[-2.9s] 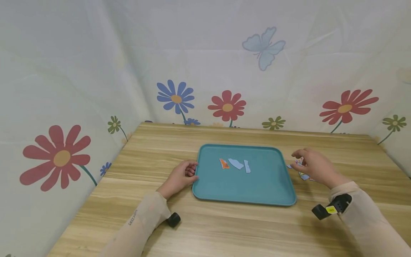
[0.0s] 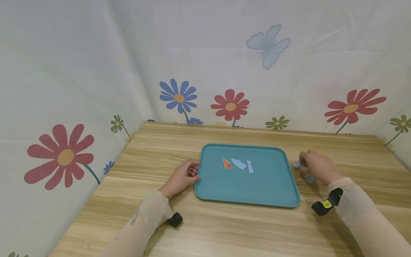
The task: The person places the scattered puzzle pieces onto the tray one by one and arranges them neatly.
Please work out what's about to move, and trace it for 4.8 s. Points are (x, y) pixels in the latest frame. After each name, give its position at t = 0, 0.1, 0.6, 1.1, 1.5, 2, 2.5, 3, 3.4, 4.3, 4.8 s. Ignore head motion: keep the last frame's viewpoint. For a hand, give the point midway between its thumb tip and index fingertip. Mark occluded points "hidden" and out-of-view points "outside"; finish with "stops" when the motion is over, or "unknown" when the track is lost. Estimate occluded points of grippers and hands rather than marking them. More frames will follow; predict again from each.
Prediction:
light blue puzzle piece with pink spot: (300, 165) (301, 165) (300, 163) (290, 162) (280, 162) (268, 163) (260, 164) stops
right hand: (294, 166) (294, 166) (293, 165) (285, 164) (276, 164) (264, 164) (256, 165) (254, 166) (254, 166) (264, 157) (276, 157)

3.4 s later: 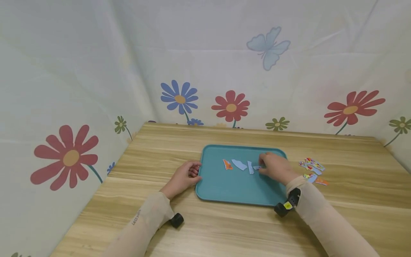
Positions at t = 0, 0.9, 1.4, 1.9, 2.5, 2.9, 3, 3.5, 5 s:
right hand: (254, 167) (265, 158) (277, 158) (291, 161) (300, 171) (303, 176) stops

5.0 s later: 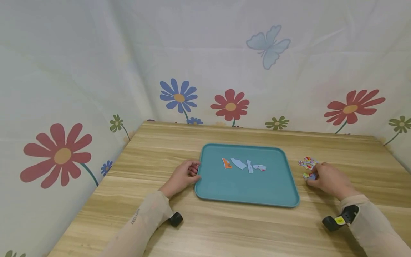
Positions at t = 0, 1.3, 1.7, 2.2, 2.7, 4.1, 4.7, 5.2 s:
blue puzzle piece with yellow pattern: (310, 176) (304, 166) (292, 163) (281, 165) (276, 169) stops
right hand: (303, 178) (297, 166) (285, 164) (276, 166) (271, 168) (269, 166) (276, 161) (287, 161)

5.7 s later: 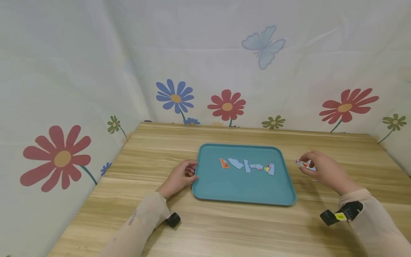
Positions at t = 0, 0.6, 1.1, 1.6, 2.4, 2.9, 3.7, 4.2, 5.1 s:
orange puzzle piece: hidden hidden (317, 180) (316, 180) (316, 180) (316, 180) (316, 179) (317, 171) (288, 166)
right hand: (293, 164) (303, 173) (308, 178) (310, 179) (309, 181) (310, 181) (310, 180) (309, 173) (281, 168)

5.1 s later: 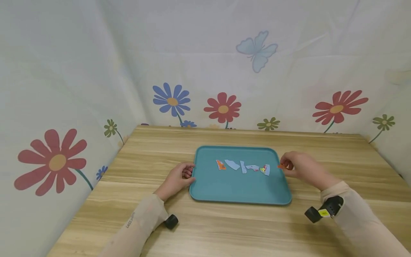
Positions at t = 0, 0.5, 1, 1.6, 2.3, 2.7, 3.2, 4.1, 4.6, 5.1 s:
orange puzzle piece: (283, 166) (263, 170) (247, 175) (235, 183) stops
right hand: (276, 168) (259, 171) (243, 176) (232, 183) (231, 182) (236, 176) (248, 164) (279, 152) (288, 156) (291, 160)

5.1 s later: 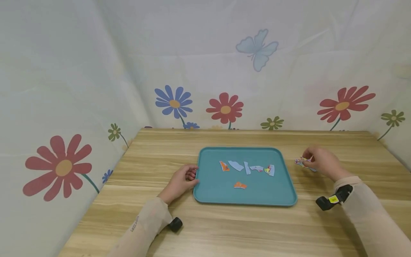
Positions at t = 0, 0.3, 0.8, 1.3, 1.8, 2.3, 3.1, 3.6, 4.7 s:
pale puzzle piece with red and purple pattern: (301, 163) (301, 161) (300, 161) (300, 160) (299, 161) (300, 161) (299, 156) (290, 158) (263, 175)
right hand: (296, 160) (297, 163) (298, 165) (298, 165) (298, 165) (297, 165) (295, 160) (286, 162) (262, 176)

